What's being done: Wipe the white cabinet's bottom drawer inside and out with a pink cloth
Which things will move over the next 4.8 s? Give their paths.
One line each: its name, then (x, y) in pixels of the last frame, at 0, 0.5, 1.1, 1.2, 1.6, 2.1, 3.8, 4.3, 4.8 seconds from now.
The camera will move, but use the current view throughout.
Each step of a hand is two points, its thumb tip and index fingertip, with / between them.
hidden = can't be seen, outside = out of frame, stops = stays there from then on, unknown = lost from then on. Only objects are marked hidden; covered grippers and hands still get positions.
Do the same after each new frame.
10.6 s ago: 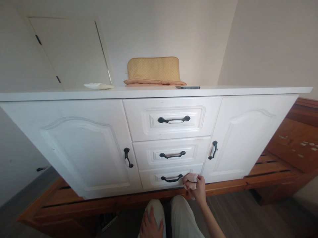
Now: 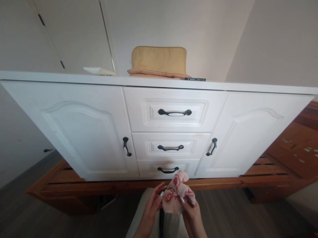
pink patterned cloth: (177, 193) (177, 209) (165, 188) (163, 189) (151, 185) (156, 226) (162, 232) (160, 230) (162, 221)
right hand: (183, 199)/(181, 189) (190, 199)/(183, 194) (188, 180)/(188, 183) (187, 178)/(188, 181) (181, 174)/(180, 169) (198, 211)/(195, 200) outside (185, 216)/(186, 217) (179, 209)/(178, 205)

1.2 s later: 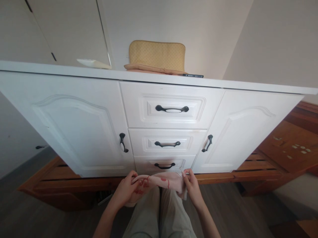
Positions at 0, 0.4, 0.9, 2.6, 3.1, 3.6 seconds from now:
pink patterned cloth: (160, 183) (148, 180) (153, 217) (158, 223) (156, 222) (158, 213)
left hand: (139, 181)/(138, 180) (133, 169)/(142, 157) (114, 211)/(126, 196) outside/(133, 232) (137, 210)/(135, 209) (144, 203)/(143, 200)
right hand: (183, 173)/(183, 175) (177, 169)/(176, 164) (193, 202)/(190, 193) (191, 237)/(188, 235) (180, 208)/(181, 209) (175, 201)/(174, 198)

